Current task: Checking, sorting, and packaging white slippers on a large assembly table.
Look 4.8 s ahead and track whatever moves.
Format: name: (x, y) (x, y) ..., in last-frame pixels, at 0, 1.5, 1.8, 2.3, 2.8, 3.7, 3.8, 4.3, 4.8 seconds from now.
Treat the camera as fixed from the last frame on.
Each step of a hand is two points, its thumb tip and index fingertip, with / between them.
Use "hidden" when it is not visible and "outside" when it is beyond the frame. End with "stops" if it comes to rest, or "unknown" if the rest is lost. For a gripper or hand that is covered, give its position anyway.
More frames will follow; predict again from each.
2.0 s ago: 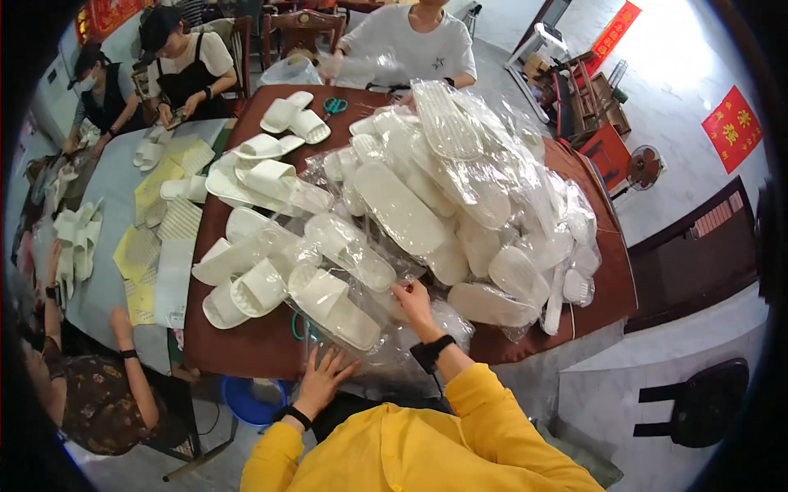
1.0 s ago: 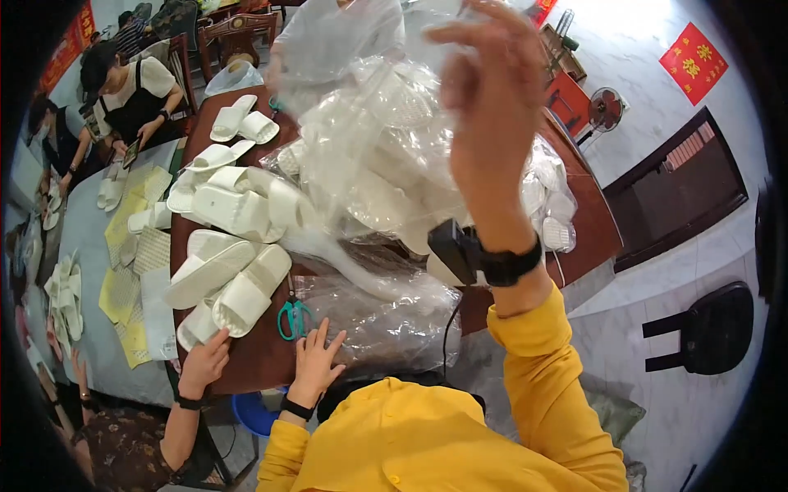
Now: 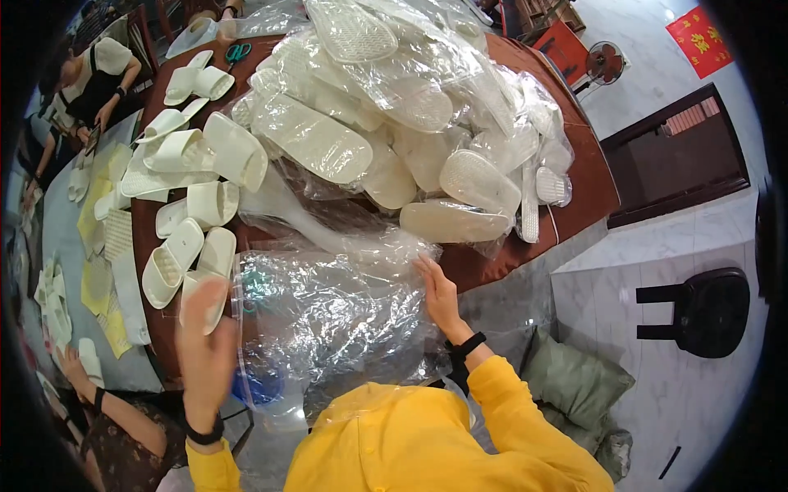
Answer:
clear plastic bag: (332, 322) (335, 286) stops
white slipper: (211, 273) (211, 273) (211, 273) (211, 273) (211, 273) (211, 273) (211, 273) (211, 273) (188, 312)
bundle of thin plastic ties: (326, 234) (313, 206) (327, 247) (360, 239) (291, 247) stops
left hand: (233, 330)/(228, 295) (344, 304)/(350, 274) (333, 297)/(334, 273) (327, 285)/(327, 254) (337, 281)/(337, 250) (195, 287)/(166, 281) (193, 286)/(169, 281) (177, 304)/(167, 301) (163, 306)/(160, 304)
right hand: (425, 274)/(422, 255) (340, 198)/(338, 189) (392, 242)/(387, 222) (421, 286)/(420, 282) (459, 274)/(456, 274) (461, 277)/(466, 275) (413, 303)/(420, 288) (402, 298)/(409, 290) (414, 291)/(420, 286)

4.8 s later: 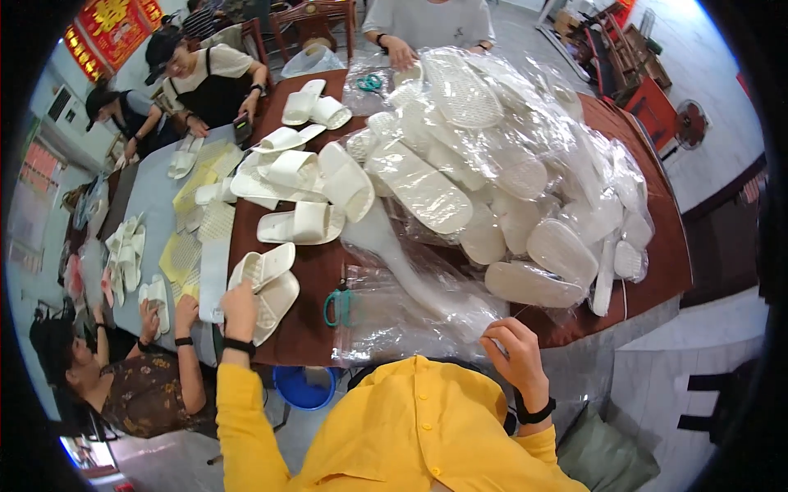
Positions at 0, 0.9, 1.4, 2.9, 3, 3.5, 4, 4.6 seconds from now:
white slipper: (264, 268) (383, 308) (398, 295) stops
white slipper: (273, 306) (347, 281) (354, 291) (354, 294) (354, 294) (354, 292) stops
left hand: (249, 293)/(247, 291) (349, 308)/(342, 283) (334, 289)/(337, 256) (365, 377)/(357, 374) (365, 374)/(357, 371) (362, 346)/(351, 345) (375, 323)/(365, 324) (371, 317)/(364, 301)
right hand: (485, 340)/(491, 336) (472, 339)/(471, 321) (408, 288)/(398, 264) (417, 332)/(410, 315) (415, 331)/(410, 313) (396, 328)/(401, 293) (438, 281)/(433, 268) (395, 266)/(387, 251)

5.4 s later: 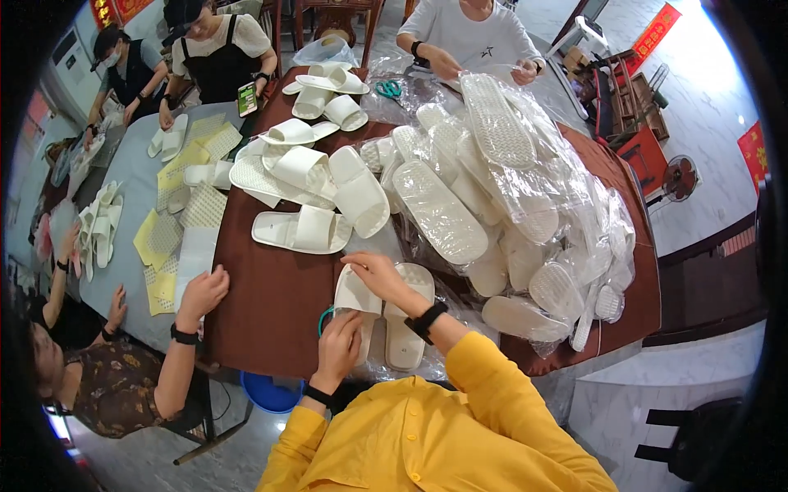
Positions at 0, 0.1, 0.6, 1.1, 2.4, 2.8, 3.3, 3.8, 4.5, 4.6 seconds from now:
white slipper: (408, 316) (408, 316) (408, 316) (408, 316) (408, 316) (408, 316) (408, 316) (321, 294) (291, 303) (291, 303)
white slipper: (356, 301) (357, 308) (357, 308) (357, 308) (357, 308) (357, 308) (357, 308) (263, 318) (251, 306) (251, 306)
clear plastic bag: (441, 212) (441, 212) (441, 212) (441, 212) (441, 212) (441, 212) (441, 212) (441, 212) (378, 286) (374, 289)
white slipper: (441, 212) (441, 212) (441, 212) (441, 212) (441, 212) (441, 212) (441, 212) (441, 212) (363, 307) (363, 309)
left hand: (357, 330)/(358, 317) (347, 319)/(347, 304) (370, 288)/(371, 284) (368, 296)/(369, 290) (384, 310)/(388, 304) (384, 313)/(385, 309) (384, 318)/(386, 315) (230, 263)/(232, 257) (324, 310)/(349, 296) (314, 307)/(347, 293)
right hand: (352, 265)/(344, 260) (367, 279)/(354, 271) (384, 304)/(379, 285) (401, 300)/(405, 284) (400, 306)/(400, 299) (396, 311)/(397, 304) (393, 319)/(395, 310) (474, 280)/(474, 269) (425, 296)/(423, 275) (419, 306)/(416, 285)

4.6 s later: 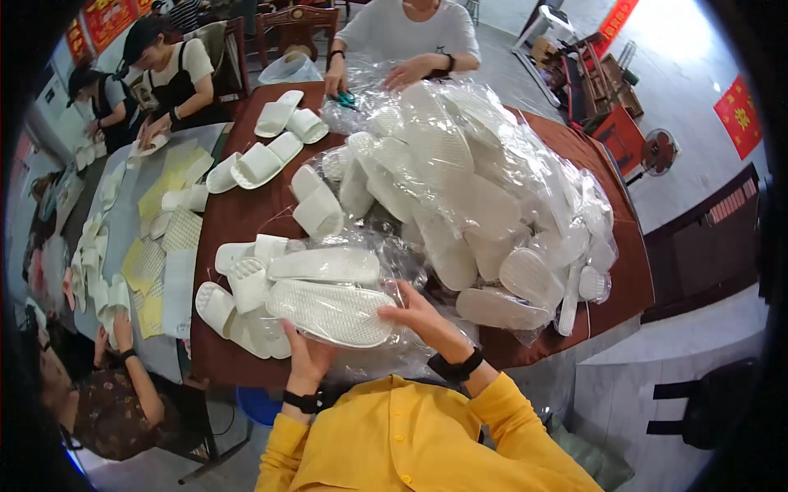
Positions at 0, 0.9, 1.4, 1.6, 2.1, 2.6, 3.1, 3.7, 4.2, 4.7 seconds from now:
bundle of thin plastic ties: (378, 298) (378, 298) (378, 298) (378, 298) (378, 298) (378, 298) (400, 300) (420, 320) (449, 318) (449, 318)
clear plastic bag: (339, 293) (288, 266) (230, 269) (207, 260) (333, 304) (375, 334) (378, 347) (389, 337) stops
white slipper: (332, 314) (278, 294) (222, 292) stops
white slipper: (323, 266) (302, 224) (238, 250) (236, 249) stops
left hand: (286, 315)/(318, 300) (266, 315)/(270, 266) (200, 316)/(194, 282) (163, 300)/(162, 269) (328, 389)/(345, 364) (411, 399)/(432, 378) (411, 403)/(431, 391) (437, 400)/(440, 373) (368, 401)/(363, 359) (340, 383)/(360, 368)
right hand: (384, 305)/(382, 285) (307, 216)/(252, 178) (252, 221)/(244, 216) (229, 203)/(226, 193) (404, 256)/(392, 252) (453, 345)/(479, 309) (467, 314)/(464, 298) (444, 350)/(442, 328) (427, 377)/(433, 331) (446, 374)/(424, 363)

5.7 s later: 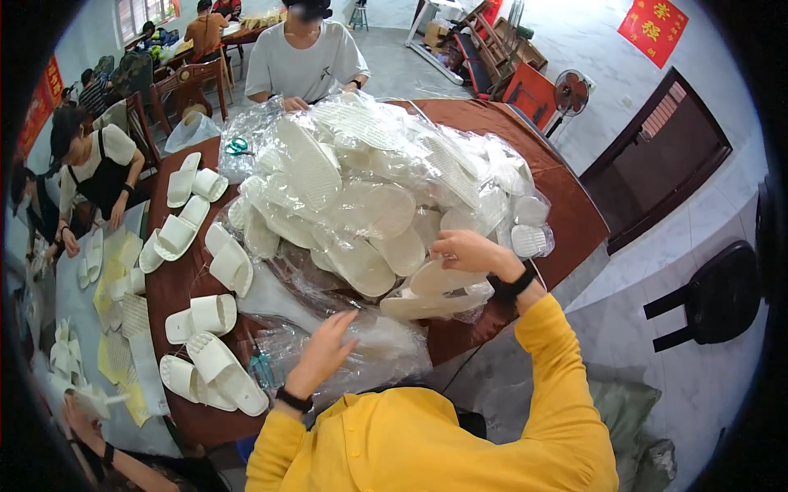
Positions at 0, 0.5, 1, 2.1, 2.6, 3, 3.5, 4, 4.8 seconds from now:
clear plastic bag: (441, 290) (347, 292) (163, 330) (214, 366) (165, 362) (107, 301) (304, 308) (332, 366) (344, 363)
white slipper: (436, 301) (360, 302) (175, 341) (256, 363) (210, 364) (210, 329) stops
white slipper: (446, 276) (377, 266) (172, 306) (203, 362) (157, 352) (166, 331) (178, 305) stops
left hand: (356, 342)/(353, 311) (313, 330)/(300, 313) (175, 402)/(164, 386) (252, 431)/(237, 407) (182, 428)/(171, 407) (214, 415)/(190, 404) (230, 406)/(213, 387) (243, 415)/(235, 390) (323, 406)/(345, 383)
right hand: (447, 268)/(436, 253) (423, 276)/(411, 266) (220, 285)/(210, 287) (213, 305)/(228, 306) (135, 322)/(143, 324) (80, 260)/(77, 259) (372, 300)/(364, 274) (408, 355)/(392, 330) (424, 342)/(405, 316)

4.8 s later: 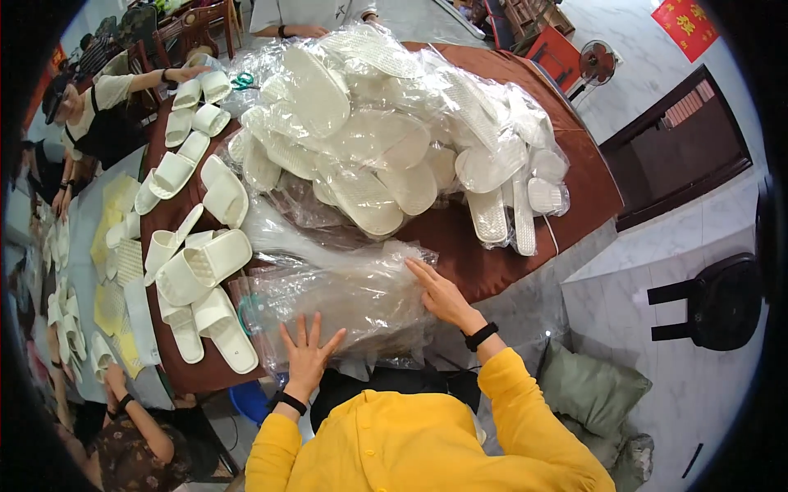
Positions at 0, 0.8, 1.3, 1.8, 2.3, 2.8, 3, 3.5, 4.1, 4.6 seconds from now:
clear plastic bag: (342, 307) (327, 311) stops
clear plastic bag: (388, 197) (388, 197) (384, 193) (207, 266) (190, 267) (118, 235) (100, 233) (103, 252) (104, 265) (97, 257)
white slipper: (367, 202) (367, 202) (359, 207) (227, 297) (220, 295) (126, 270) (102, 271) (126, 295) hidden hidden
white slipper: (410, 187) (410, 187) (411, 178) (188, 234) (159, 244) (126, 217) (108, 223) (114, 248) hidden hidden
left hand: (318, 353)/(342, 329) (321, 345)/(309, 302) (311, 324)/(302, 294) (219, 316)/(244, 292) (140, 306)/(145, 299) (49, 250)/(51, 243) (47, 240)/(46, 232) (50, 273)/(52, 268) (85, 280)/(80, 262) (85, 293)/(84, 284)
right hand: (429, 291)/(411, 260) (425, 311)/(407, 299) (419, 191)/(428, 177) (254, 255)/(257, 217) (187, 210)/(188, 188) (295, 232)/(284, 221) (285, 229)/(270, 220) (304, 90)/(304, 71) (219, 96)/(211, 98) (85, 296)/(67, 260)

